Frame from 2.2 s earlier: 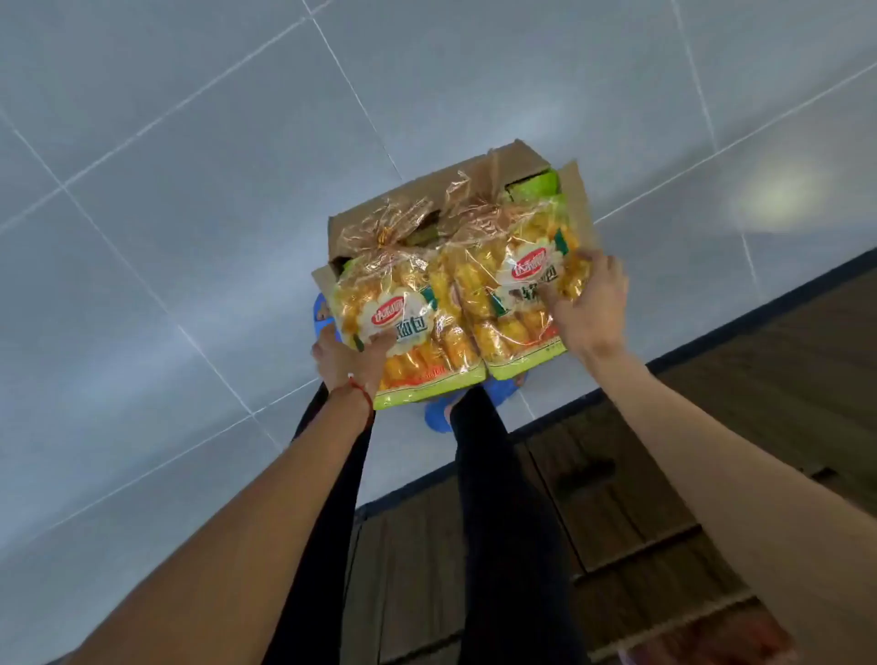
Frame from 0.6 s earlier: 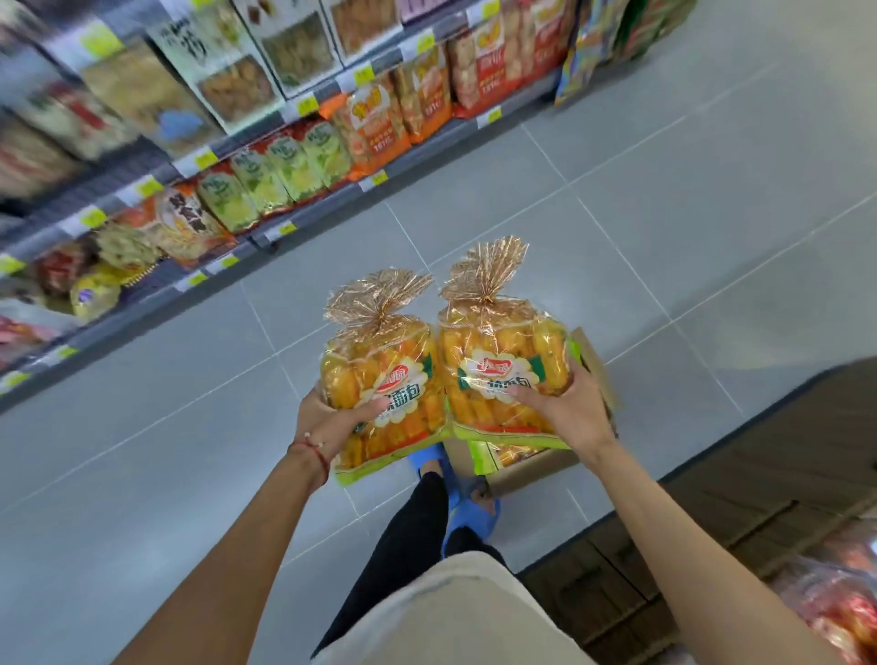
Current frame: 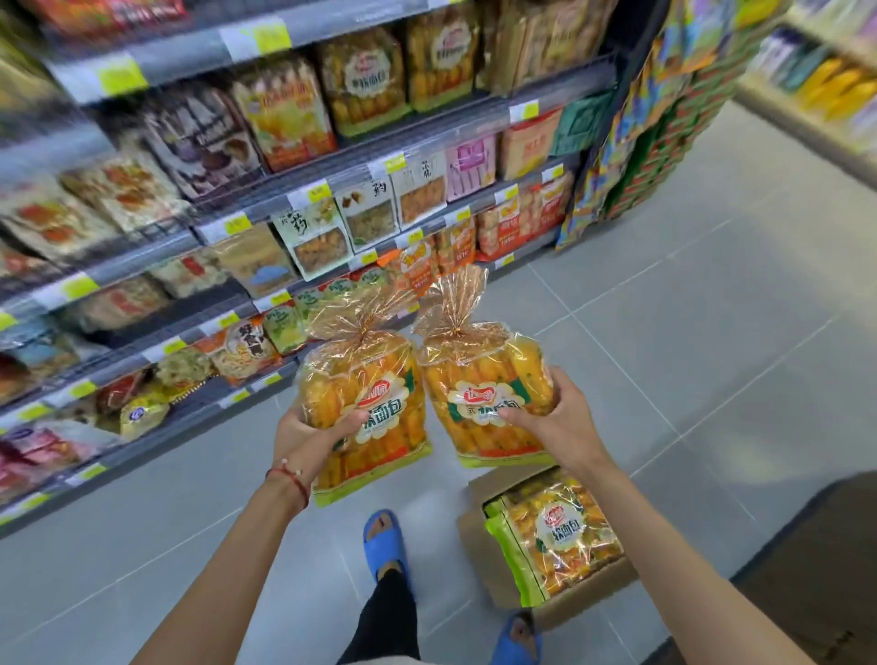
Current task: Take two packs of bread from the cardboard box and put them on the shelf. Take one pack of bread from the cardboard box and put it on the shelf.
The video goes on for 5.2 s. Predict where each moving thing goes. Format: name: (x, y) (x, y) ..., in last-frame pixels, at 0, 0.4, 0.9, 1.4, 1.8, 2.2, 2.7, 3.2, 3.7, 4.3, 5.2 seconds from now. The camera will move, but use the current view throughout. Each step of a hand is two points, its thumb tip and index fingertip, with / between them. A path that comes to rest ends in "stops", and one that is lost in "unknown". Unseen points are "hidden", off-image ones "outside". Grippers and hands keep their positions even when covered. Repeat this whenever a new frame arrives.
tied-top bag of bread: (366, 402) (339, 284) (396, 178) (403, 140) (398, 119) (382, 90) (374, 83) (376, 89) stops
tied-top bag of bread: (486, 387) (442, 271) (487, 146) (480, 102) (473, 102) (466, 65) (454, 60) stops
left hand: (368, 413)/(340, 395) (331, 279)/(300, 263) (395, 161)/(355, 160) (401, 128)/(378, 130) (391, 111)/(377, 104) (373, 73)/(359, 79) (361, 62)/(340, 71) (366, 78)/(338, 76) (394, 93)/(373, 109) (458, 135)/(461, 130) (553, 384)/(557, 384)
right hand: (497, 415)/(521, 380) (457, 293)/(486, 265) (500, 162)/(519, 142) (489, 112)/(503, 103) (483, 114)/(492, 94) (477, 61)/(483, 44) (462, 52)/(476, 32) (463, 66)/(481, 41) (478, 84)/(491, 79) (505, 134)/(503, 128) (576, 438)/(581, 433)

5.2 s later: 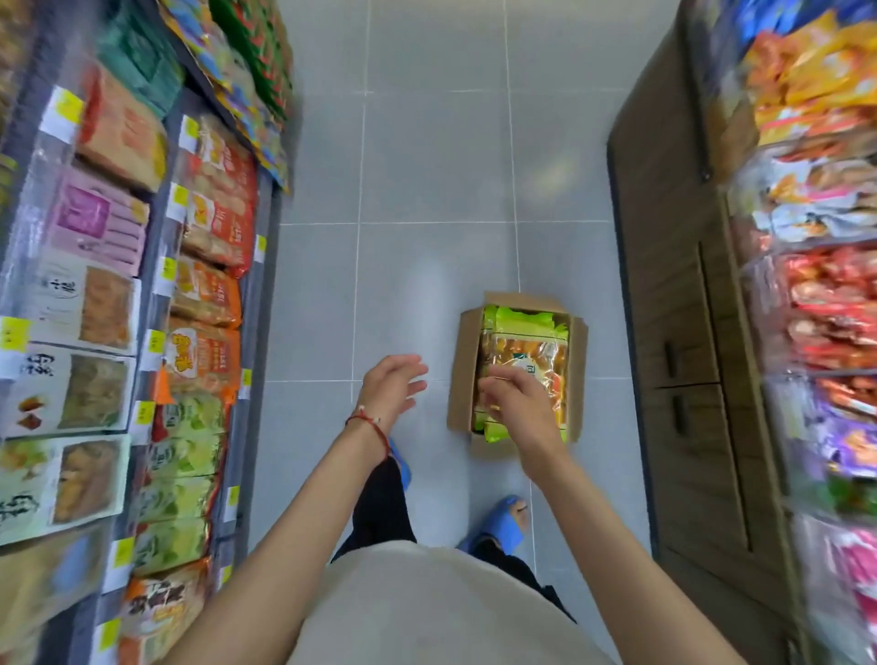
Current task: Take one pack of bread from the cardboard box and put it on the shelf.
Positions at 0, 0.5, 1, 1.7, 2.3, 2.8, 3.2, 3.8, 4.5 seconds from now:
flat green-edged bread pack: (523, 370) (523, 370) (523, 370) (524, 372) (521, 378) (503, 390) (498, 436) (320, 550) outside
left hand: (422, 370)/(424, 361) (500, 366)/(501, 359) (522, 375)/(522, 369) (526, 419)/(525, 426) (512, 398)/(498, 412) (472, 413)/(459, 425) (453, 485)/(428, 491) outside outside
right hand: (485, 385)/(482, 372) (591, 363)/(586, 356) (600, 326)/(592, 324) (546, 329)/(544, 318) (522, 351)/(529, 325) (522, 354)/(524, 332) (529, 373)/(517, 349) (373, 428)/(343, 384) outside

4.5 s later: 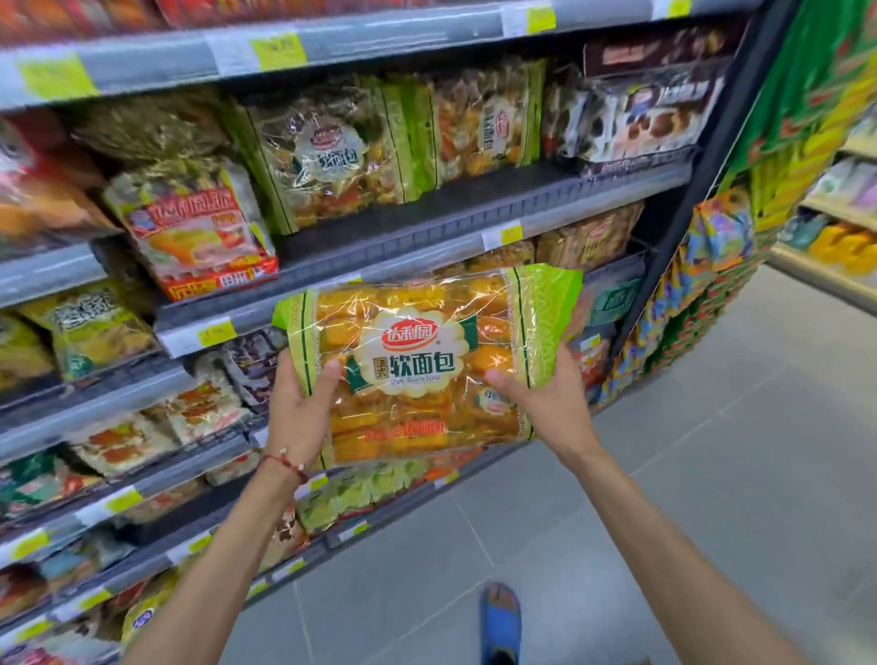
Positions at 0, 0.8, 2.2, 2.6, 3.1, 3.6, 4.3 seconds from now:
flat green-edged bread pack: (418, 362) (369, 160) (349, 167) (349, 167) hidden hidden hidden
left hand: (337, 357)/(289, 334) (323, 169)/(286, 158) (392, 233)/(385, 217) (454, 363)/(456, 341) (545, 538)/(560, 525) outside outside
right hand: (489, 375)/(531, 330) (417, 156)/(442, 137) (455, 228)/(451, 216) (493, 378)/(494, 362) (612, 643)/(616, 621) outside outside

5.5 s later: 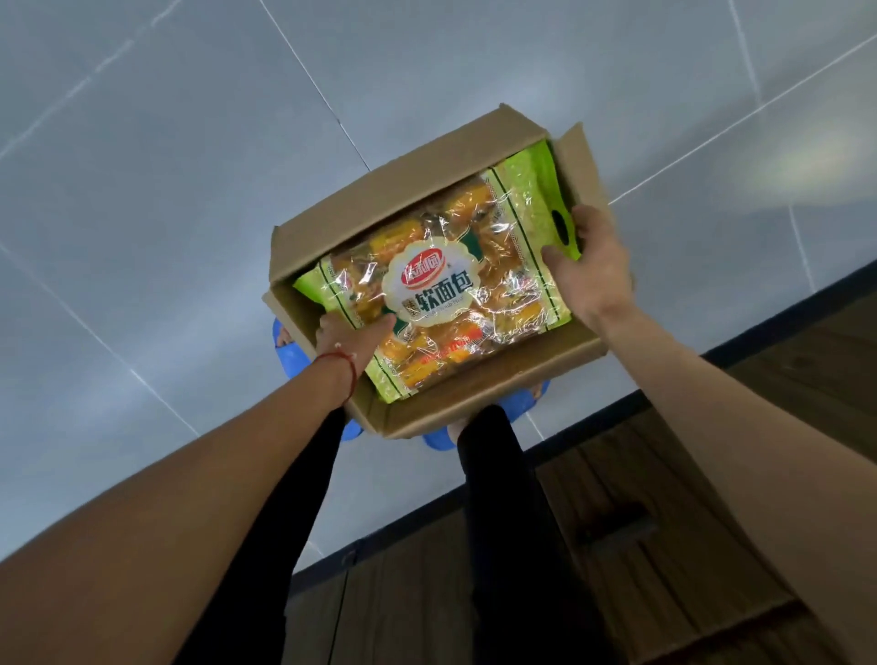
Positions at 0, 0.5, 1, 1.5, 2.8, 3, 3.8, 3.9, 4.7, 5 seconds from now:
flat green-edged bread pack: (436, 277) (437, 278) (401, 323) outside hidden hidden hidden hidden hidden hidden
left hand: (395, 315)/(336, 319) (399, 300)/(351, 294) (335, 318)/(300, 298) outside unknown
right hand: (542, 248)/(572, 211) (497, 237)/(538, 227) (495, 315)/(537, 302) (180, 627)/(400, 479) unknown

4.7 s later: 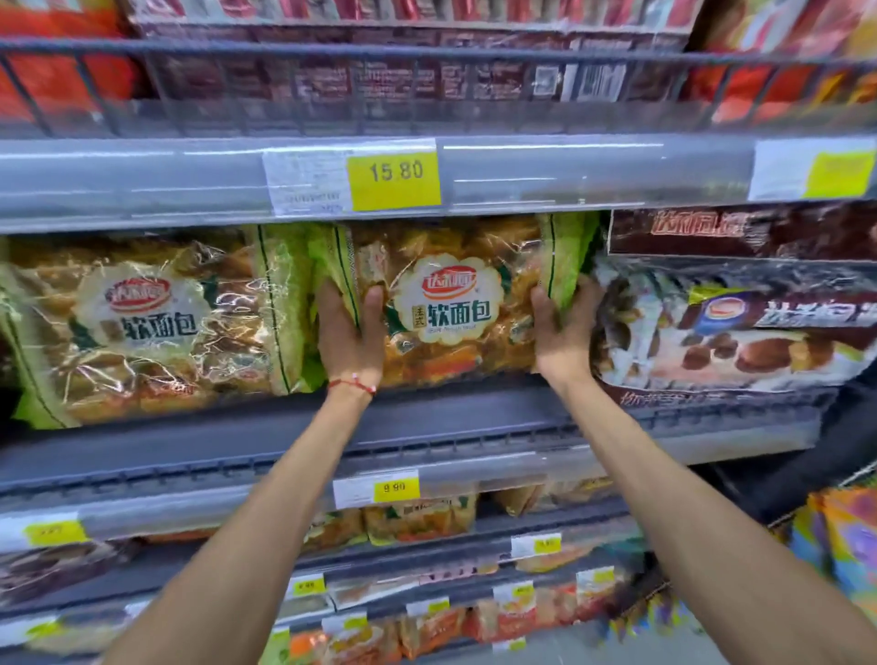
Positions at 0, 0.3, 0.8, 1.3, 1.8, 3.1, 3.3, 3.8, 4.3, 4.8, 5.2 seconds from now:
flat green-edged bread pack: (447, 299) (442, 306) (443, 302) (509, 301) stops
left hand: (371, 290)/(321, 278) (380, 294)/(346, 290) (384, 335)/(343, 304) (422, 470)/(429, 426) outside unknown
right hand: (538, 287)/(567, 276) (530, 292)/(560, 281) (537, 342)/(561, 319) (505, 506)/(504, 479) outside unknown

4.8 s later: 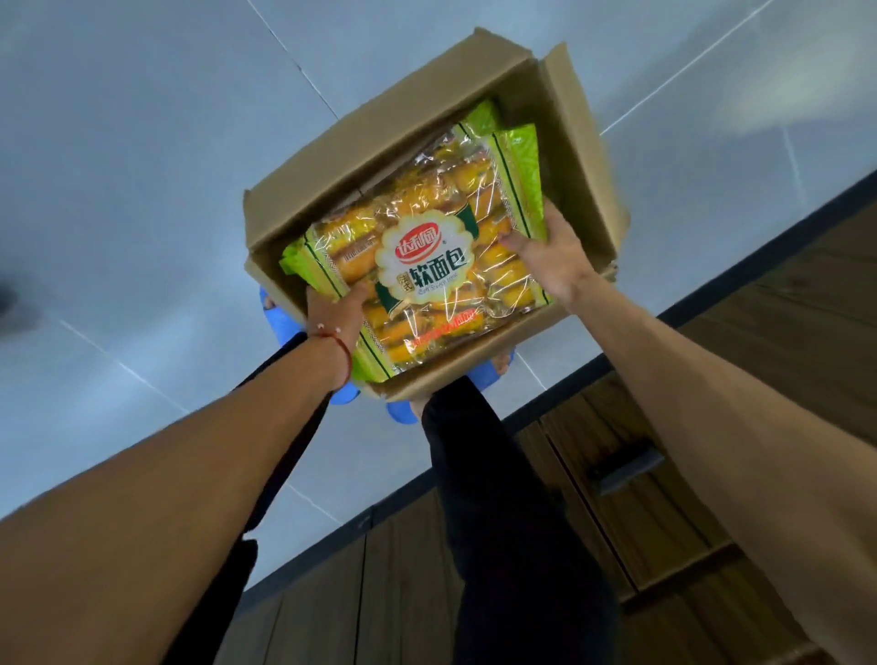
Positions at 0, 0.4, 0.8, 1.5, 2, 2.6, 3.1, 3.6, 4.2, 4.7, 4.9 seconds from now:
flat green-edged bread pack: (422, 255) (393, 310) (189, 575) hidden hidden hidden hidden hidden hidden hidden hidden
left hand: (367, 285)/(328, 284) (254, 300)/(235, 293) outside unknown
right hand: (493, 224)/(527, 196) (530, 309)/(571, 250) (535, 556)/(612, 415) unknown

